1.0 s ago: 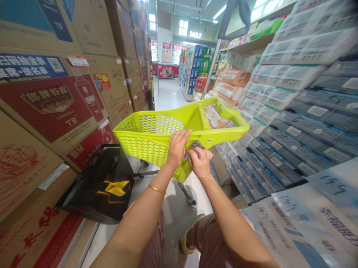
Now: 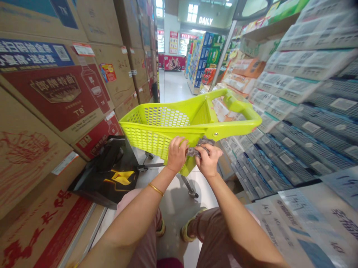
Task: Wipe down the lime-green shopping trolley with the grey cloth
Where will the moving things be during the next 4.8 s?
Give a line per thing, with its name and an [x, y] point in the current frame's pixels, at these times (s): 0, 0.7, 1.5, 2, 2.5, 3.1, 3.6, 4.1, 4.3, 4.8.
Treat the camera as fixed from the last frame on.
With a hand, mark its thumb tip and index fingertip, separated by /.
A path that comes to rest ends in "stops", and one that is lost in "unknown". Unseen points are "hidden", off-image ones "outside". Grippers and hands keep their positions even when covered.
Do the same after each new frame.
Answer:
grey cloth: [201, 145] [193, 149] [200, 145] [198, 148] [201, 142] [195, 157] [202, 140] [194, 155] [194, 151] [195, 147]
left hand: [187, 147]/[187, 140] [187, 159]/[188, 158] [188, 157]/[188, 156] [188, 157]/[187, 157] [188, 157]/[186, 156] [188, 157]/[187, 156] [188, 157]/[188, 156] [186, 158]/[188, 156] [183, 160]/[186, 158] [183, 162]/[186, 159]
right hand: [198, 152]/[194, 148] [188, 156]/[188, 152] [189, 154]/[194, 151] [190, 155]/[191, 154] [194, 151]/[193, 148] [189, 163]/[188, 161] [196, 147]/[196, 142] [190, 161]/[188, 156] [190, 158]/[188, 153] [191, 155]/[190, 150]

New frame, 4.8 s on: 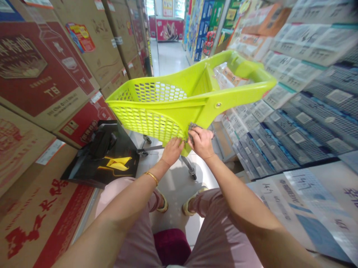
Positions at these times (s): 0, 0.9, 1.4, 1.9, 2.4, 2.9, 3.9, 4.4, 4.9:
lime-green shopping trolley: [186, 101] [186, 102] [186, 101] [186, 101] [185, 100] [184, 103] [179, 96] [177, 93] [183, 92]
grey cloth: [194, 129] [194, 126] [192, 146] [196, 120] [190, 138] [202, 108] [202, 104] [200, 118] [215, 100]
left hand: [181, 146]/[184, 142] [183, 145]/[184, 143] [183, 145]/[183, 144] [183, 145]/[184, 143] [184, 144]/[183, 146] [183, 144]/[184, 143] [185, 119]/[190, 111] [197, 96]/[198, 88] [204, 92]/[203, 99]
right hand: [189, 138]/[188, 132] [190, 132]/[189, 130] [186, 151]/[183, 149] [192, 127]/[190, 123] [186, 146]/[183, 143] [196, 117]/[194, 111] [194, 112]/[192, 106] [194, 123]/[192, 119] [208, 107]/[207, 100]

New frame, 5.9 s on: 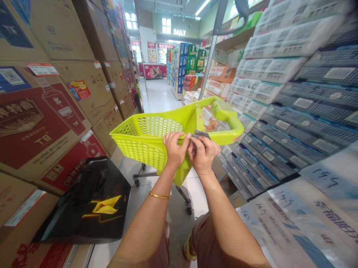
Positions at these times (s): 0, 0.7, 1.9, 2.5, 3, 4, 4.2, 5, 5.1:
lime-green shopping trolley: [176, 135] [179, 133] [181, 134] [179, 134] [178, 134] [169, 135] [168, 135] [164, 135] [163, 135]
grey cloth: [199, 138] [200, 137] [225, 134] [213, 137] [230, 139] [209, 141] [201, 146] [202, 137] [188, 140]
left hand: [189, 134]/[186, 138] [190, 135]/[188, 138] [203, 134]/[203, 143] [197, 135]/[197, 145] [195, 135]/[198, 141] [176, 132]/[177, 143] [171, 132]/[178, 138] [169, 133]/[174, 145] [169, 134]/[172, 147]
right hand: [192, 144]/[192, 139] [192, 143]/[192, 138] [217, 141]/[220, 135] [200, 145]/[200, 139] [223, 141]/[227, 134] [206, 145]/[209, 139] [200, 145]/[202, 140] [208, 135]/[205, 134] [188, 141]/[187, 140]

